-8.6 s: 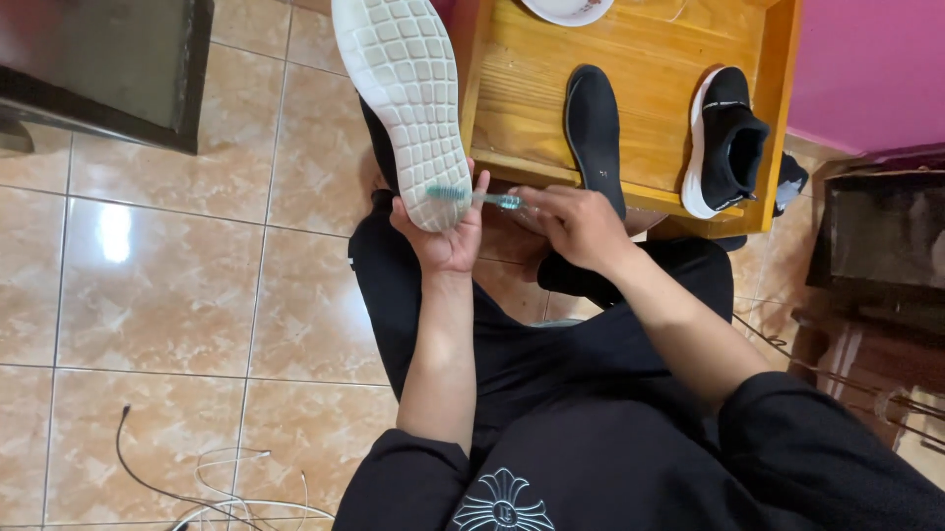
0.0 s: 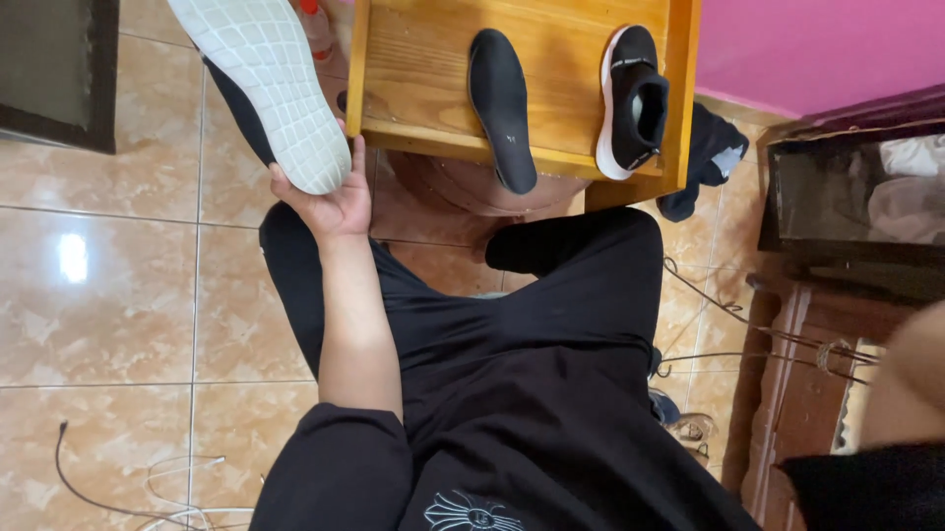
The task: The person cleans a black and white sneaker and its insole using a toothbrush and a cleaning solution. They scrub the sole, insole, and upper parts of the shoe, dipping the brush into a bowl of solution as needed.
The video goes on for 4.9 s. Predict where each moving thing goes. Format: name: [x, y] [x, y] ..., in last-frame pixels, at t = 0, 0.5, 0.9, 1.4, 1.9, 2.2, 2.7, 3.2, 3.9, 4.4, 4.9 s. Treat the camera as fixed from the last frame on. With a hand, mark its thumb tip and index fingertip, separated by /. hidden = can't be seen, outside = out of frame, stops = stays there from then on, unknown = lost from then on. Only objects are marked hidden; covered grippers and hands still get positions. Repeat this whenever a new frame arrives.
black and white sneaker: [269, 77] [258, 65] [267, 61] [270, 60] [279, 65] [288, 58] [293, 57] [303, 59] [354, 72] [370, 69] [384, 76]
teal and clear toothbrush: hidden outside outside outside outside outside outside outside outside outside [471, 100]
left hand: [266, 163]/[294, 127] [270, 168]/[292, 119] [274, 161]/[292, 110] [275, 162]/[293, 113] [278, 163]/[299, 114] [275, 166]/[306, 114] [275, 167]/[312, 116] [281, 166]/[316, 120] [362, 163]/[322, 130] [381, 161]/[319, 125] [409, 171]/[331, 140]
right hand: outside [534, 4]/[519, 0] outside outside [512, 1]/outside [508, 8]/outside outside [513, 9]/outside [516, 25]/outside [512, 26]/outside [507, 147]/[490, 126]

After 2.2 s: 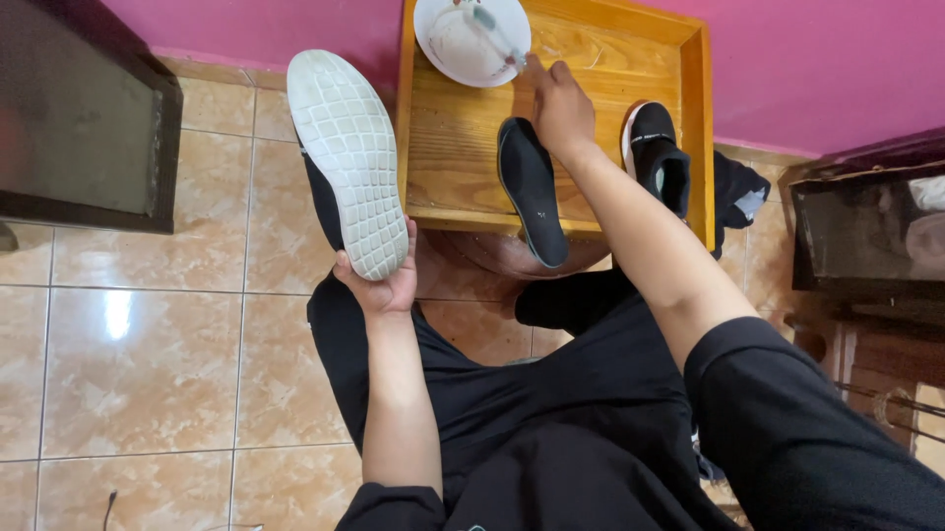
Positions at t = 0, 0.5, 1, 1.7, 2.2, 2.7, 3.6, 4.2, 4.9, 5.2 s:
black and white sneaker: [350, 162] [354, 161] [363, 161] [407, 168] [423, 168] [435, 172] [535, 259] [617, 312] [641, 342] [645, 336]
teal and clear toothbrush: [509, 46] [513, 41] [511, 68] [534, 52] [524, 65] [515, 189] [591, 316] [665, 341] [701, 347] [661, 387]
left hand: [338, 257]/[362, 206] [338, 258]/[368, 208] [342, 256]/[372, 211] [414, 248]/[376, 219] [434, 249]/[377, 217] [457, 253]/[387, 230] [521, 347]/[455, 317] [595, 388]/[528, 337] [627, 427]/[557, 368] [618, 425]/[551, 372]
right hand: [541, 100]/[526, 63] [540, 90]/[529, 56] [545, 101]/[529, 62] [548, 113]/[539, 67] [546, 115]/[539, 75] [550, 228]/[533, 211] [634, 343]/[606, 336] [693, 376]/[676, 359] [705, 403]/[699, 388] [705, 409]/[691, 396]

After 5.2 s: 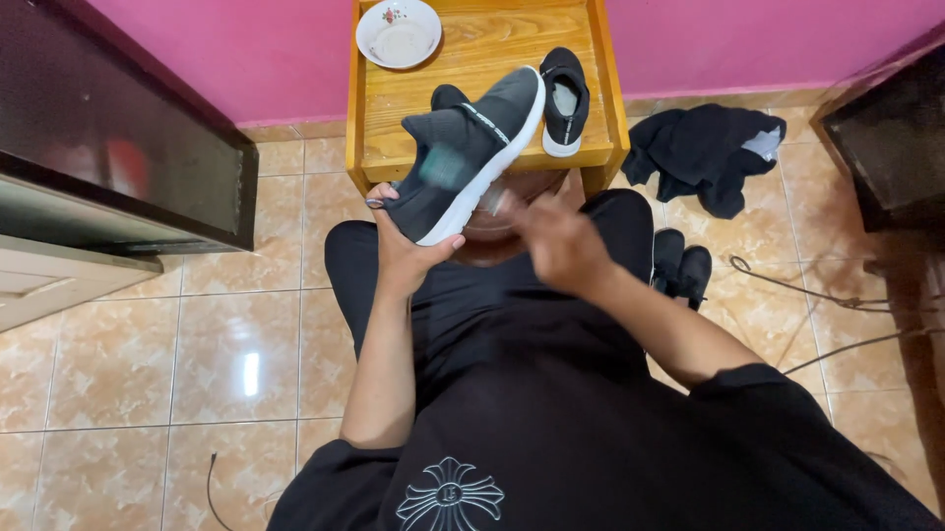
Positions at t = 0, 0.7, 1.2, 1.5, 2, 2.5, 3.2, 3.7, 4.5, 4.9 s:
black and white sneaker: [462, 158] [461, 158] [460, 173] [453, 161] [450, 175] [448, 177] [448, 176] [510, 178] [524, 78] [530, 30]
teal and clear toothbrush: [484, 196] [469, 229] [486, 200] [478, 194] [469, 218] [475, 185] [526, 120] [485, 80] hidden hidden
left hand: [466, 239]/[398, 196] [467, 235]/[396, 187] [479, 239]/[406, 186] [469, 227]/[396, 180] [467, 222]/[403, 164] [467, 224]/[400, 166] [465, 226]/[398, 167] [538, 235]/[477, 146] [771, 433]/[776, 425] [770, 423]/[764, 431]
right hand: [539, 218]/[507, 197] [543, 229]/[499, 216] [541, 220]/[503, 205] [527, 219]/[492, 215] [531, 218]/[494, 216] [526, 217]/[487, 209] [550, 185]/[529, 163] [502, 144]/[496, 138] unknown

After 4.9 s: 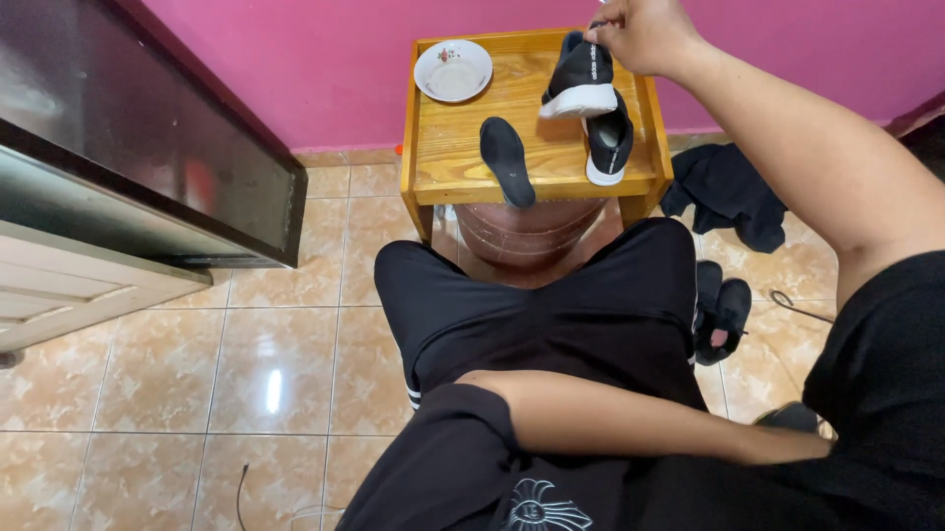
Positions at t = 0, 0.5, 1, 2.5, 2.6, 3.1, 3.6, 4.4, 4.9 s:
black and white sneaker: [580, 77] [621, 108] [633, 105] [623, 112] [621, 110] [621, 111] [616, 108] [591, 110] [581, 111]
teal and clear toothbrush: hidden [637, 23] [658, 23] [644, 32] [643, 31] [649, 32] [636, 25] [603, 36] [609, 33]
left hand: [825, 468]/[818, 477] [839, 466]/[849, 472] [823, 466]/[849, 474] [838, 492]/[884, 491] [854, 487]/[882, 489] [887, 507]/[818, 507] [871, 453]/[855, 493] [841, 431]/[813, 486] [701, 381]/[691, 385]
right hand: [590, 30]/[591, 38] [631, 57]/[634, 56] [648, 56]/[649, 57] [637, 68]/[637, 66] [633, 65]/[634, 63] [638, 61]/[636, 61] [629, 59]/[627, 60] [602, 69]/[601, 70] [596, 67]/[593, 70]

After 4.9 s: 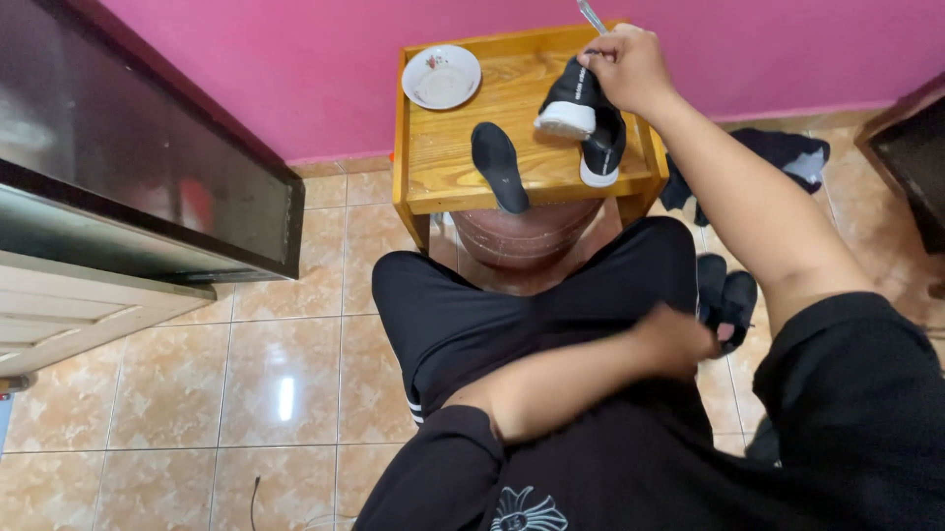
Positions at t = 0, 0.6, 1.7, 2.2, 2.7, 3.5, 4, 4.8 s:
black and white sneaker: [570, 100] [574, 137] [462, 189] [455, 187] [455, 188] [463, 212] [452, 210] [431, 195]
teal and clear toothbrush: [594, 19] [593, 66] [495, 201] [496, 208] [482, 225] [504, 206] [508, 219] [492, 243]
left hand: [702, 368]/[693, 372] [619, 284]/[594, 287] [454, 236]/[391, 217] [452, 249]/[380, 221] [452, 241]/[381, 220] [488, 238]/[410, 201] [479, 236]/[393, 200] [445, 234]/[421, 221]
right hand: [583, 55]/[580, 58] [578, 110]/[578, 113] [522, 254]/[492, 235] [529, 243]/[503, 219] [526, 248]/[507, 248] [545, 222]/[516, 213] [554, 228]/[532, 220] [543, 257]/[520, 241]

